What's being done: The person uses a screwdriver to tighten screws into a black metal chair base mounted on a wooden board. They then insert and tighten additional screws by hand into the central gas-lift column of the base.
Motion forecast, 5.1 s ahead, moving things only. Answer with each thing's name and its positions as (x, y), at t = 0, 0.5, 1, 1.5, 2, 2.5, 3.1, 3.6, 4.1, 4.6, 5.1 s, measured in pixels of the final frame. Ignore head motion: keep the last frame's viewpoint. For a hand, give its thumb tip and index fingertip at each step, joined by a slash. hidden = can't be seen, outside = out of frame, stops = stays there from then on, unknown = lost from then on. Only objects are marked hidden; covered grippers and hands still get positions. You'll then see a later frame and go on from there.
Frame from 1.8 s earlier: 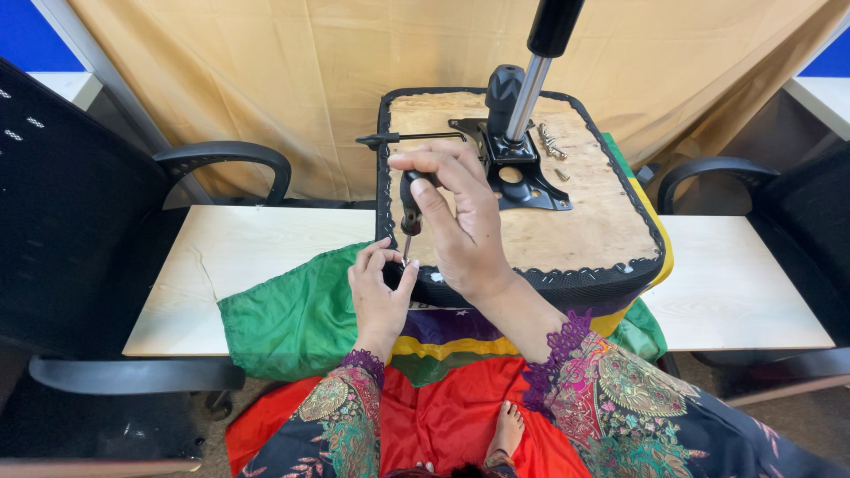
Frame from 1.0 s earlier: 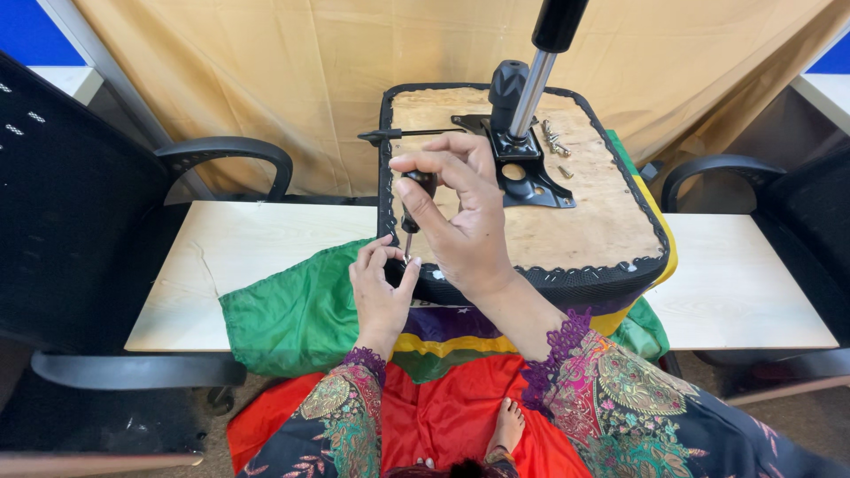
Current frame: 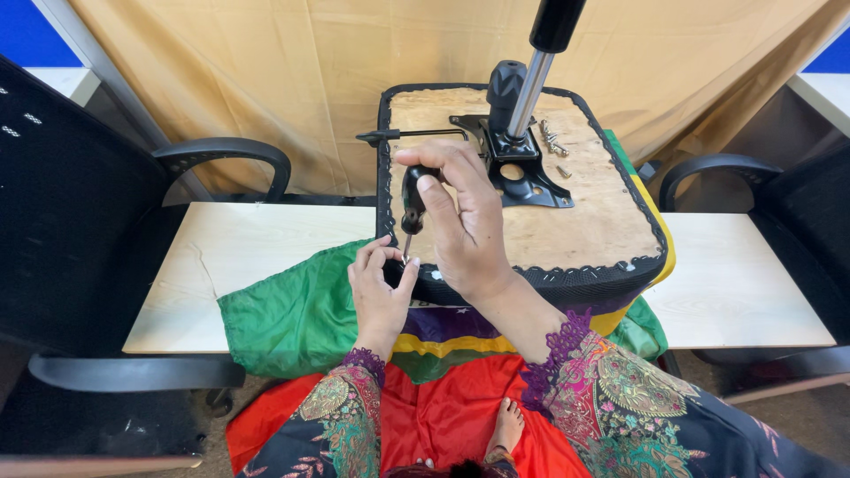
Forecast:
black-handled screwdriver: (413, 212) (413, 216) (412, 217) (412, 218) (415, 217) (421, 219) (549, 175) (616, 211) (602, 206) stops
right hand: (425, 180)/(404, 163) (411, 182)/(399, 164) (399, 188)/(399, 164) (398, 188)/(402, 165) (413, 187)/(403, 166) (414, 193)/(405, 157) (593, 158)/(624, 140) (614, 230)/(636, 229) (583, 239)/(594, 228) stops

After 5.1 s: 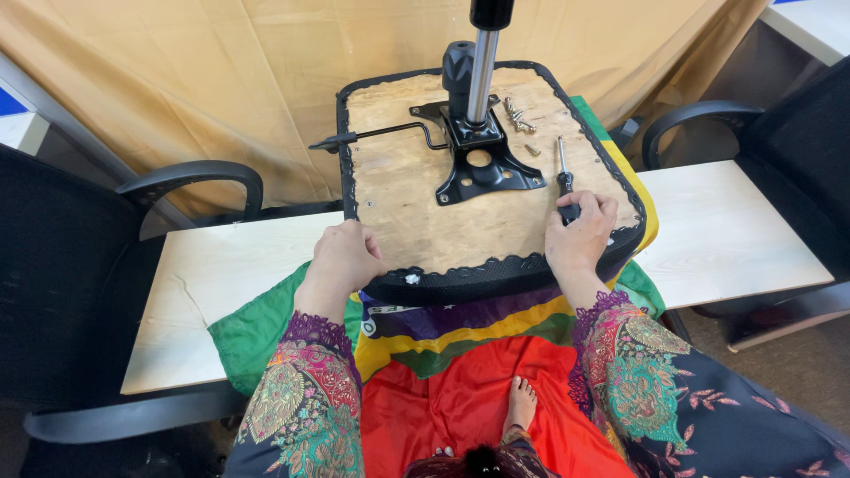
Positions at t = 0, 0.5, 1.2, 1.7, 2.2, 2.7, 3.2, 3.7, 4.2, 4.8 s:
silver screw: hidden hidden hidden hidden (482, 202) (509, 180) (541, 128) (549, 125) hidden hidden
left hand: (376, 264)/(375, 261) (376, 268)/(377, 261) (374, 254)/(367, 254) (421, 217)/(420, 222) (479, 207)/(472, 177) (479, 193)/(466, 171) (483, 179)/(453, 172) (472, 161)/(430, 155) (469, 155)/(430, 163) (464, 161)/(430, 170)
right hand: (558, 215)/(563, 206) (558, 215)/(564, 205) (559, 215)/(563, 206) (556, 204)/(566, 194) (486, 206)/(478, 194) (511, 175)/(513, 168) (545, 125)/(550, 117) (555, 124)/(551, 117) (533, 149)/(531, 141) (532, 130)/(533, 127)

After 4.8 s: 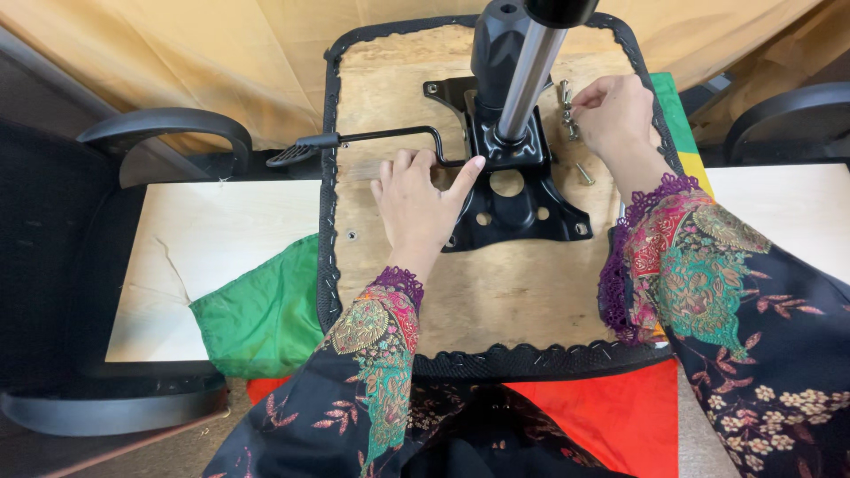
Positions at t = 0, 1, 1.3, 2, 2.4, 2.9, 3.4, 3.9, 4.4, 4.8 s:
silver screw: hidden hidden hidden hidden hidden hidden (555, 120) (548, 79) hidden hidden
left hand: (481, 164)/(436, 168) (476, 173)/(431, 175) (474, 173)/(432, 181) stops
right hand: (576, 111)/(578, 106) (555, 119)/(565, 123) (558, 120)/(564, 123) (580, 47)/(590, 45) (550, 102)/(536, 91) (546, 118)/(551, 110) (554, 115)/(560, 113) (556, 72)/(563, 62) (531, 78)/(534, 68) (526, 79)/(537, 75)

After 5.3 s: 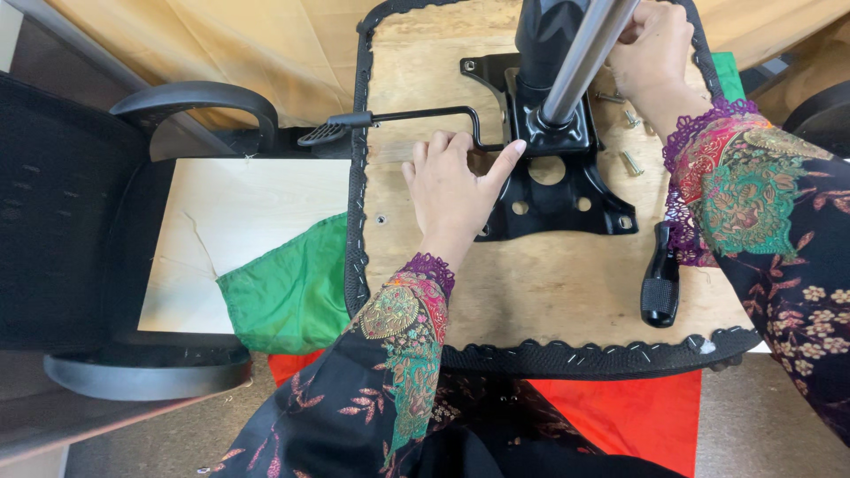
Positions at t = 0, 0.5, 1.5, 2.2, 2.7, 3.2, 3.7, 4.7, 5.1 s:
black-handled screwdriver: (663, 238) (663, 238) (656, 237) (738, 73) outside outside outside outside outside
silver screw: hidden hidden (598, 59) (598, 59) (598, 59) (598, 59) (597, 55) (600, 48) (608, 39)
left hand: (522, 149)/(475, 155) (523, 149)/(473, 152) (515, 147)/(468, 149) (518, 145)/(471, 148) (517, 145)/(471, 149) (518, 145)/(472, 153) (517, 143)/(470, 149) (518, 138)/(467, 136) (512, 132)/(467, 116)
right hand: (601, 40)/(605, 28) (607, 33)/(609, 32) (628, 245)/(666, 244) (757, 89)/(793, 57) outside outside outside outside outside

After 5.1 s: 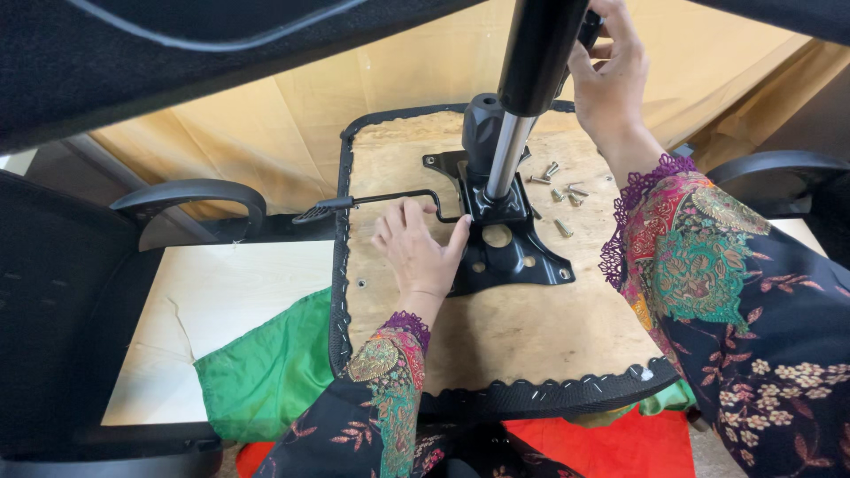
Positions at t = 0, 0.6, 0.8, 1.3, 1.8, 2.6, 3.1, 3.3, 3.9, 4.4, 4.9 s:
left hand: (467, 220)/(430, 209) (477, 236)/(457, 198) stops
right hand: (570, 43)/(579, 10) (562, 33)/outside (554, 37)/(563, 7) (554, 41)/(555, 2) (544, 37)/(543, 17) (553, 33)/(551, 16) (569, 39)/(569, 3) (554, 28)/(562, 9) (555, 26)/(562, 11) (562, 26)/(568, 5) (574, 24)/(578, 1)

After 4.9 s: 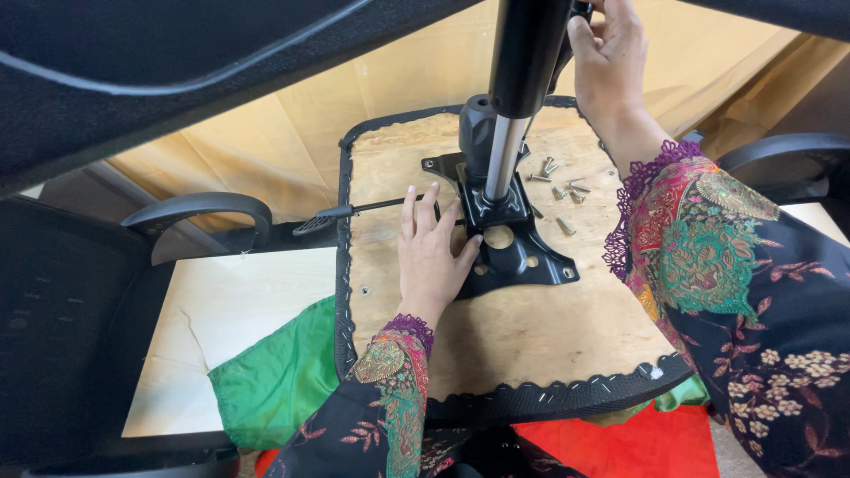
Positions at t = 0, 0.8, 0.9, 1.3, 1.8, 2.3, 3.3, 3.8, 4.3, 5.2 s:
right hand: (571, 20)/outside (552, 22)/(574, 4) (554, 20)/(577, 2) (561, 23)/(570, 1) (565, 20)/outside (563, 17)/(565, 4) (555, 24)/(569, 16) (552, 25)/(562, 24) (550, 26)/(558, 27) (549, 18)/(561, 12)

